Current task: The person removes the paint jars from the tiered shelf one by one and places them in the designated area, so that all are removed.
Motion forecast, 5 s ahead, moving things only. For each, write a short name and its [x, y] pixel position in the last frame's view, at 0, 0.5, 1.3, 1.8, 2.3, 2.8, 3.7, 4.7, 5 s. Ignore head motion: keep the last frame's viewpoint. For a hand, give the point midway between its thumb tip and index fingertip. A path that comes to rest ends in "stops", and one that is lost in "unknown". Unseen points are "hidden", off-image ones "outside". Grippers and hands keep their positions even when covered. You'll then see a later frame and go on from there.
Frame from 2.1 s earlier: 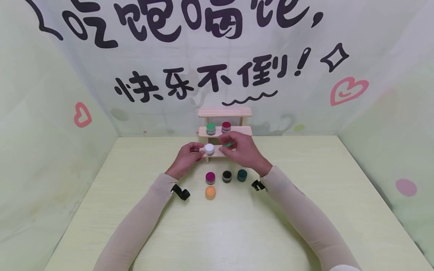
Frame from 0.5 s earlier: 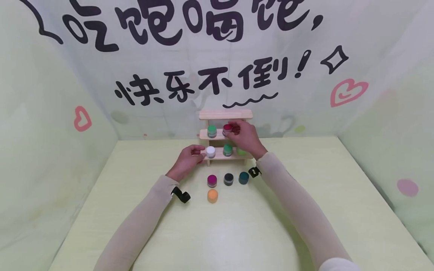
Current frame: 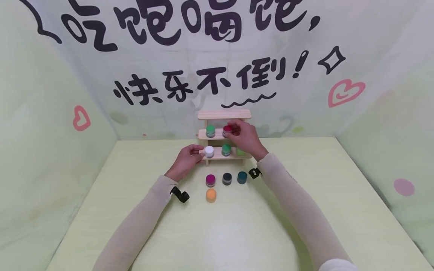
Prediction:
red-lidded paint jar: [227, 131] [230, 135] [233, 148] [232, 160] [231, 175] [230, 186] [229, 192] stops
right hand: [226, 130] [228, 135] [231, 148] [231, 160] [230, 177] [230, 188] [228, 194] [223, 172] [221, 161]

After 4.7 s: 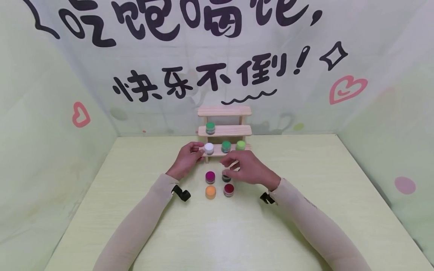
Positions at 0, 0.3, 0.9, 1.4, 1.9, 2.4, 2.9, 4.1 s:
green-lidded paint jar: [210, 128] [210, 128] [210, 128] [210, 128] [210, 128] [215, 132] [220, 138] [237, 165]
right hand: [222, 170] [221, 158] [216, 135] [212, 127] [208, 127] [213, 131] [219, 137] [236, 166]

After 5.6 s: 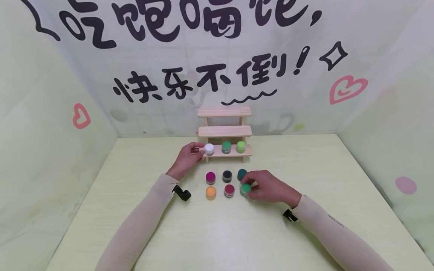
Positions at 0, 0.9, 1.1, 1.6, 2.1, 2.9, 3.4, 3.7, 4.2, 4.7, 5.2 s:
lime-lidded paint jar: [241, 147] [241, 147] [241, 147] [241, 147] [241, 147] [241, 147] [241, 147] [242, 150] [239, 155] [234, 162] [230, 172]
right hand: [246, 193] [245, 182] [244, 177] [243, 161] [244, 147] [241, 145] [241, 146] [242, 149] [239, 154] [234, 162] [230, 171]

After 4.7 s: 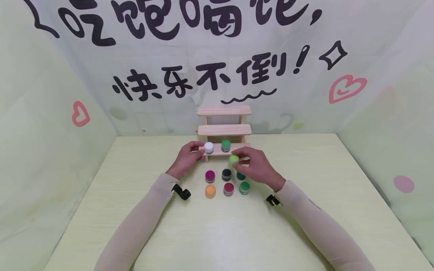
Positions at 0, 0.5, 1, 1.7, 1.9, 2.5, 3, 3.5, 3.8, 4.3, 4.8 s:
lime-lidded paint jar: [233, 161] [230, 171] [224, 182] [219, 196] [218, 200] [213, 208] stops
right hand: [234, 161] [230, 170] [224, 182] [217, 198] [217, 201] [213, 212] [212, 214] [212, 208] [215, 200] [221, 177] [227, 151]

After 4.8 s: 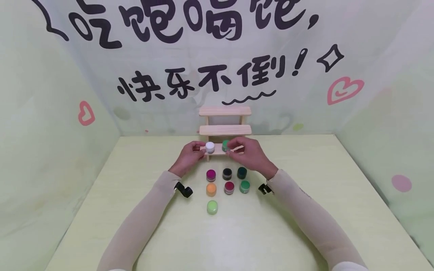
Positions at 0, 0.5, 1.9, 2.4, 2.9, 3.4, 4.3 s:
green-lidded paint jar: [226, 145] [226, 145] [228, 146] [230, 150] [231, 157] [230, 167] [233, 188]
right hand: [228, 151] [228, 146] [228, 147] [229, 150] [230, 157] [229, 168] [232, 189]

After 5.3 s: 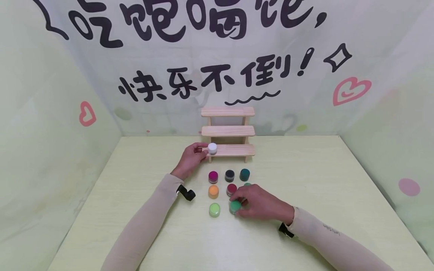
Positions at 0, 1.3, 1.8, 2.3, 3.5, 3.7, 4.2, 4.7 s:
white-lidded paint jar: [212, 148] [212, 148] [212, 148] [212, 148] [212, 149] [213, 148] [218, 150] [222, 153]
right hand: [235, 210] [229, 194] [225, 176] [222, 156] [211, 150] [211, 150] [216, 151] [221, 154]

